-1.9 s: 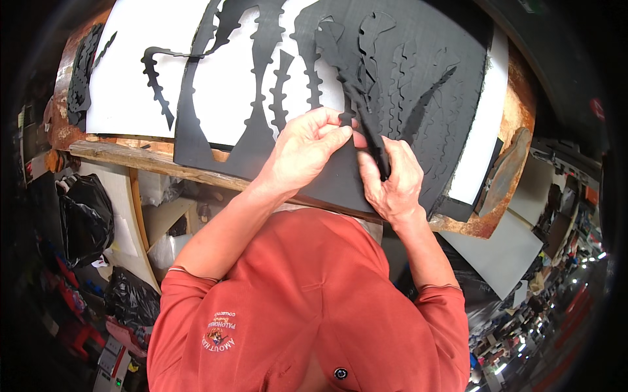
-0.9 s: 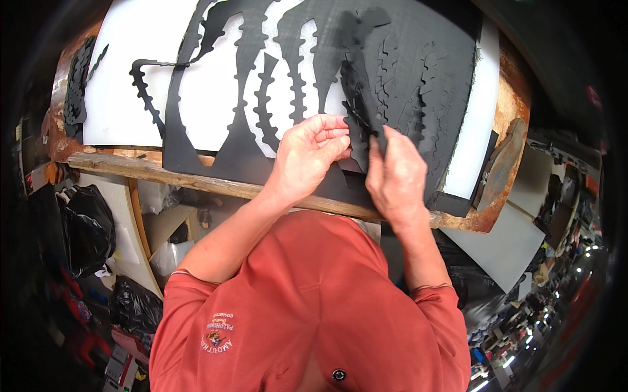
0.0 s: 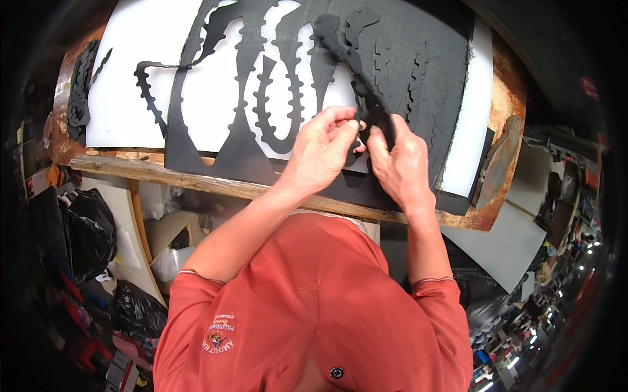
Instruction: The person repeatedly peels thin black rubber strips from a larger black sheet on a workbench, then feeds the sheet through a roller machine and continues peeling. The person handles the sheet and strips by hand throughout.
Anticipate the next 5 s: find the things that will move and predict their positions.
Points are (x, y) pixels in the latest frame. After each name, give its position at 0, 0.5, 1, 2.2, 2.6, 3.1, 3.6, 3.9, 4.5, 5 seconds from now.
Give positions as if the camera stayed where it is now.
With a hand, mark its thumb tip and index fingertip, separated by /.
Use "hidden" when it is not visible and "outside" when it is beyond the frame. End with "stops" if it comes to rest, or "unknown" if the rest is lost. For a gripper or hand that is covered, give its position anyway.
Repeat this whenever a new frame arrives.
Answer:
bunch of notched black rubber strips: (365, 88) (468, 83) (489, 129) (421, 118) (437, 126) (424, 133) (424, 123) (454, 136) (415, 113) (441, 111)
large black rubber sheet: (320, 88) (316, 89) (328, 83) (336, 97) (333, 96) (333, 96) (328, 96) (329, 93) (329, 86) (325, 80)
left hand: (355, 121)/(359, 115) (301, 96)/(309, 90) (336, 146)/(342, 113) (401, 137)/(406, 141) (400, 168)/(403, 142) (404, 166)/(399, 139) (402, 168)/(393, 165) (394, 159)/(389, 160) (401, 168)/(392, 172) (381, 159)/(375, 161)
right hand: (371, 131)/(374, 121) (464, 93)/(463, 105) (477, 145)/(476, 150) (398, 165)/(411, 153) (424, 160)/(419, 161) (423, 158)/(411, 159) (415, 156)/(408, 155) (450, 151)/(446, 148) (409, 150)/(408, 149) (440, 143)/(435, 138)

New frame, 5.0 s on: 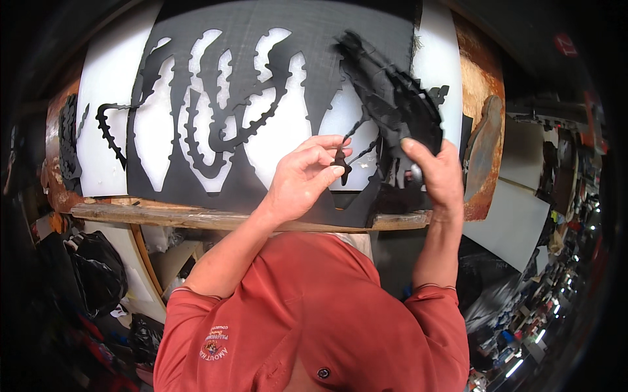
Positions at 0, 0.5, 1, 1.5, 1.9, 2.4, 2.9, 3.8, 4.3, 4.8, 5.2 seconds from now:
bunch of notched black rubber strips: (400, 106) (504, 108) (506, 122) (315, 110) (303, 136) (294, 160) (286, 166) (275, 173) (272, 163) (260, 177) (154, 197)
left hand: (341, 171)/(335, 175) (328, 162)/(323, 166) (325, 166)/(322, 139) (321, 171)/(327, 163) (294, 170)/(304, 167) (273, 182)/(290, 176) (278, 200)/(281, 185) (279, 207)/(273, 189) (276, 206)/(275, 184) (274, 210)/(274, 189) (175, 212)/(176, 170)
right hand: (404, 141)/(400, 136) (538, 113)/(532, 103) (529, 118)/(520, 110) (313, 184)/(319, 143) (313, 213)/(319, 178) (327, 203)/(331, 181) (304, 219)/(312, 190) (302, 187)/(311, 180) (272, 196)/(285, 190) (319, 177)/(312, 172) (356, 123)/(348, 129)

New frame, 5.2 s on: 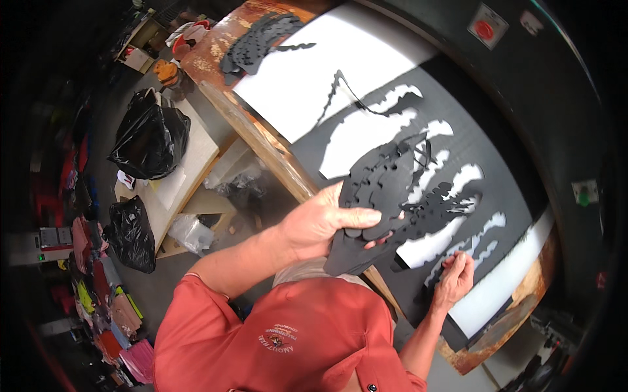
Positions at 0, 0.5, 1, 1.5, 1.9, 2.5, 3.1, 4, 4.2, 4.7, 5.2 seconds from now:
bunch of notched black rubber strips: (383, 196) outside (264, 39) stops
large black rubber sheet: (427, 181) (427, 181) (427, 181) (427, 181) (420, 198) (443, 218) (422, 215) (463, 220) (463, 220) (463, 220) (445, 211)
sole-shaped metal cutting die: (505, 321) (505, 321) (505, 321) (505, 321) (505, 321) (514, 327) (510, 326) (464, 176) (446, 133) (425, 132) (423, 144)
left hand: (376, 217)/(391, 191) outside (255, 50)/(259, 46) (230, 41)/(218, 35) (367, 285)/(409, 269) (411, 324)/(420, 314) (380, 325)/(382, 317) (385, 185)/(404, 158) (385, 189)/(403, 153) (380, 173)/(393, 144) (352, 214)/(360, 206)
right hand: (462, 254)/(453, 254) (469, 261)/(463, 261) (471, 262)/(463, 265) (464, 262)/(458, 260) (498, 313)/(512, 324) (490, 312)/(511, 320) (486, 320)/(511, 321) (426, 205)/(467, 182) (409, 172)/(450, 154) (414, 183)/(456, 164) (389, 193)/(442, 166)

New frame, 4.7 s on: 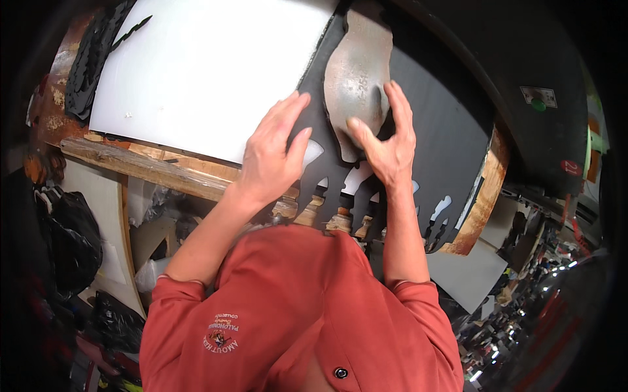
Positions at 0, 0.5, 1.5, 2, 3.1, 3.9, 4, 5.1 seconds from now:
large black rubber sheet: (402, 127) (381, 130) (364, 150) (357, 150) (390, 114) (390, 114) (390, 114) (372, 190)
sole-shaped metal cutting die: (357, 80) (353, 91) hidden hidden (366, 46) (411, 87) (411, 88) hidden
wooden tray with white cutting board: (294, 108) (288, 98) (298, 116) (286, 109) (305, 99) (305, 99) (305, 99) (313, 153)
left hand: (302, 134)/(305, 96) (292, 191)/(298, 182) (287, 149)/(286, 148) (294, 153)/(296, 151) (298, 104)/(310, 71) (294, 99)/(306, 75) (294, 98)/(306, 75) (305, 165)/(296, 172)
right hand: (345, 127)/(386, 86) (319, 145)/(371, 94) (406, 173)/(407, 186) (408, 168)/(410, 177) (340, 103)/(372, 65) (368, 135)/(397, 104) (368, 135)/(397, 103) (457, 181)/(456, 184)

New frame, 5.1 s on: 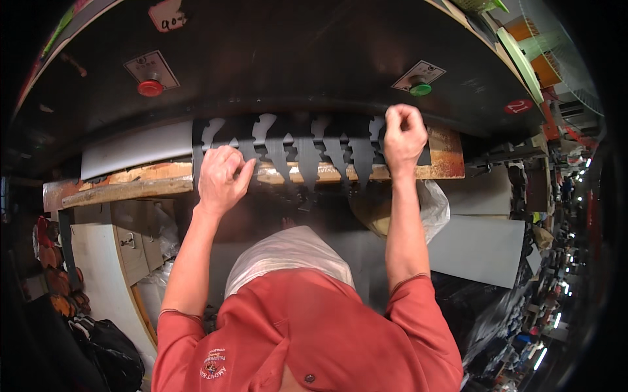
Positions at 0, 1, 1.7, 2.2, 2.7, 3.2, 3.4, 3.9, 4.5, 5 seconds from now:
large black rubber sheet: (306, 147) (305, 138) (296, 98) (296, 98) (296, 98) (296, 98) (300, 111) (303, 146) (299, 155) (296, 141)
sole-shaped metal cutting die: hidden hidden (297, 80) (349, 90) (339, 90) (333, 87) (331, 88) hidden hidden (341, 115)
wooden tray with white cutting board: (260, 159) (258, 153) (252, 135) (252, 135) (252, 135) (252, 135) (257, 144) (263, 162) (263, 161) (264, 154)
left hand: (249, 161)/(240, 166) (249, 165)/(240, 173) (272, 116)/(272, 90) (268, 126)/(261, 92) (261, 125)/(256, 91) (258, 124)/(257, 104) (282, 175)/(279, 171) (285, 165)/(278, 170) (286, 158)/(276, 165) (287, 163)/(275, 171)
right hand: (390, 110)/(392, 113) (339, 157)/(346, 164) (284, 117)/(303, 79) (340, 109)/(352, 84) (331, 126)/(340, 92) (327, 114)/(341, 86) (329, 99)/(344, 82) (389, 100)/(393, 109) (360, 153)/(366, 165) (360, 162)/(365, 170)

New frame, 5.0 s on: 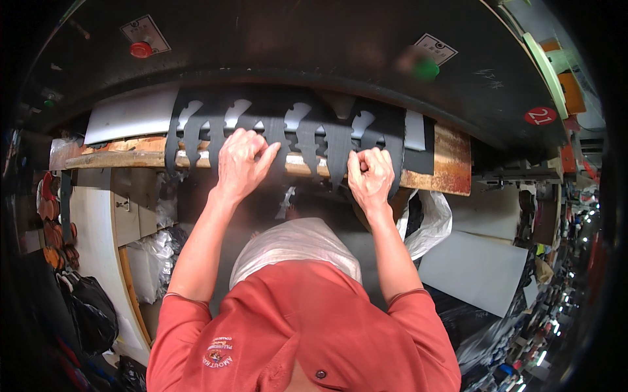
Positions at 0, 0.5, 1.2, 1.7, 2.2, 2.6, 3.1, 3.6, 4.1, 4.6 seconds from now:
large black rubber sheet: (289, 125) (291, 98) (288, 98) (288, 98) (288, 98) (280, 123) (275, 135) (278, 131) (277, 114) (278, 101)
sole-shaped metal cutting die: (339, 104) (335, 75) (381, 72) (367, 67) (370, 76) (371, 86) (371, 86) (371, 86) (371, 86) (358, 60)
wooden tray with white cutting board: (260, 135) (258, 109) (267, 103) (267, 103) (267, 103) (260, 130) (260, 147) (260, 143) (250, 122) (245, 105)
left hand: (274, 147)/(260, 154) (288, 139)/(274, 143) (287, 111)/(291, 77) (282, 111)/(289, 78) (268, 145)/(269, 136) (278, 160)/(272, 159) (281, 148)/(271, 151) (285, 147)/(276, 150) (288, 159)/(281, 159) (291, 170)/(283, 171)
right hand: (354, 156)/(358, 166) (320, 108)/(351, 76) (373, 103)/(386, 76) (353, 101)/(371, 72) (359, 104)/(385, 85) (388, 69)/(401, 65) (358, 140)/(363, 147) (353, 144)/(357, 146) (358, 158)/(362, 160) (358, 107)/(388, 81)

